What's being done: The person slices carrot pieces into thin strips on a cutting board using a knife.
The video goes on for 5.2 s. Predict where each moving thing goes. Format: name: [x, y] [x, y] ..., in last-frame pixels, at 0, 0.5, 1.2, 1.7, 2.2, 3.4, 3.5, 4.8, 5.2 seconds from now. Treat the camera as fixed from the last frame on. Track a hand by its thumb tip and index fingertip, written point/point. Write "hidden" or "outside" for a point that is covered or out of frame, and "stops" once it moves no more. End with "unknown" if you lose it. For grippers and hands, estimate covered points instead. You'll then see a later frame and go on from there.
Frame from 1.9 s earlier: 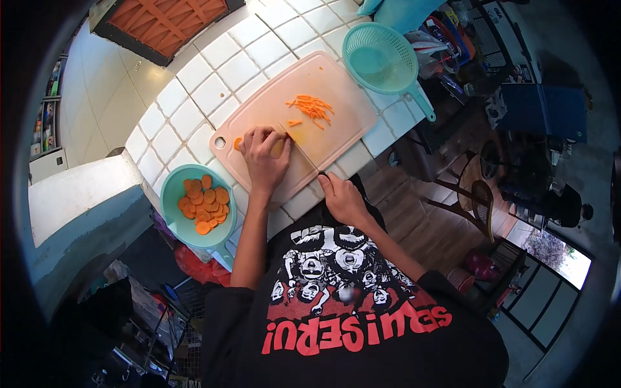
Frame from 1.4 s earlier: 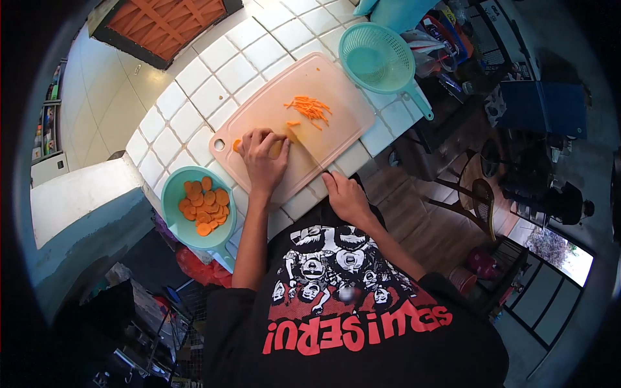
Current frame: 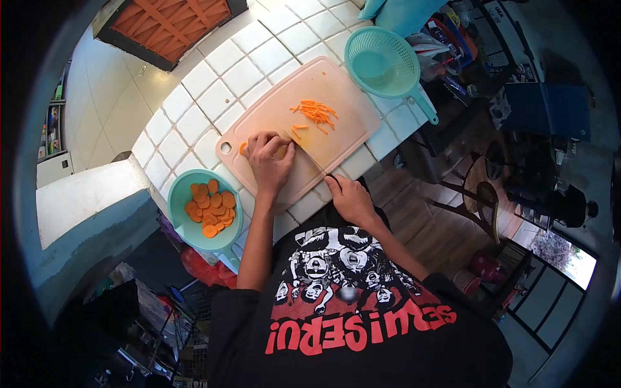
black-handled kitchen knife: [314, 163] [311, 161] [317, 160] [311, 161] [317, 165] [315, 159] [321, 150] [326, 145] [325, 145]
small stack of carrot slices: [289, 144] [290, 143] [290, 143] [290, 143] [288, 144] [283, 171] [283, 171] hidden hidden
left hand: [291, 145]/[288, 143] [291, 146]/[287, 145] [292, 146]/[287, 146] [291, 146]/[287, 146] [291, 147]/[287, 145] [269, 158]/[257, 142] [270, 157]/[258, 143] [282, 150]/[272, 147] [287, 151]/[282, 151]
right hand: [327, 179]/[334, 187] [323, 176]/[329, 188] [329, 174]/[333, 183] [322, 177]/[327, 186] [330, 176]/[335, 187] [328, 171]/[333, 170] [332, 165]/[337, 165] [338, 164]/[340, 162] [334, 167]/[336, 166]

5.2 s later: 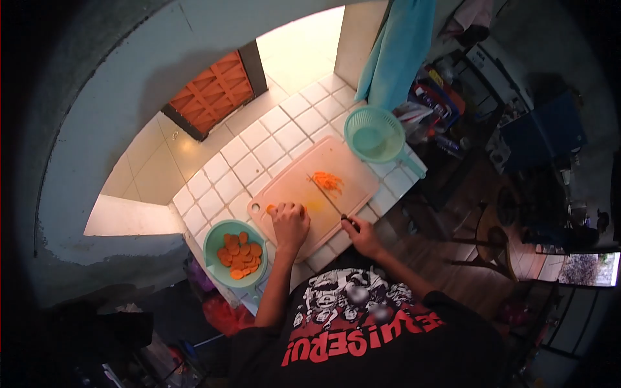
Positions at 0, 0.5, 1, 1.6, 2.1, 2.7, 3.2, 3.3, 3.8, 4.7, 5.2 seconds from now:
black-handled kitchen knife: [334, 206] [326, 196] [325, 195] [325, 195] [325, 195] [325, 195] [325, 195] [325, 195] [323, 192] [330, 216] [330, 215]
right hand: [342, 223]/[344, 223] [345, 216]/[345, 200] [400, 254]/[400, 253] [410, 294]/[409, 291] [407, 311]/[404, 307] [411, 320]/[405, 316] [408, 256]/[407, 252] [383, 211]/[388, 210] [343, 214]/[346, 200] [348, 230]/[352, 226] [346, 226]/[349, 226]

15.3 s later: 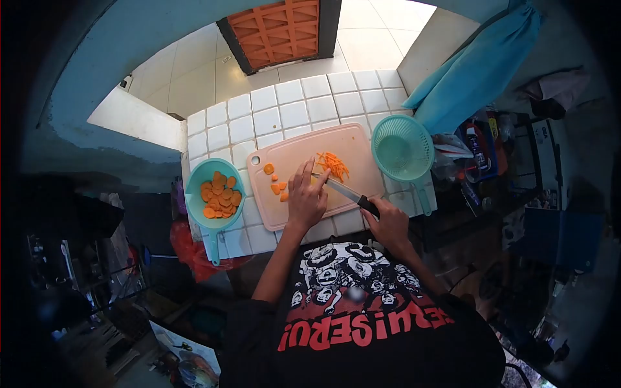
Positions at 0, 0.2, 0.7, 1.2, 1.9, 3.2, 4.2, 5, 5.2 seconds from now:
black-handled kitchen knife: [351, 195] [355, 195] [350, 189] [346, 186] [337, 190] [339, 185] [334, 193] [336, 198] [335, 197]
small stack of carrot slices: [284, 196] [284, 196] [284, 196] [284, 196] [284, 196] [304, 181] [312, 178] stops
left hand: [321, 190]/[326, 170] [317, 190]/[322, 168] [298, 187]/[293, 170] [273, 189]/[264, 177] [281, 196]/[272, 190] [306, 184]/[303, 179] [313, 183]/[307, 178] stops
right hand: [364, 211]/[370, 203] [367, 211]/[373, 202] [363, 203]/[369, 199] [359, 199]/[363, 203] [353, 205]/[357, 205] [352, 201]/[354, 205] [347, 207]/[352, 211] stops

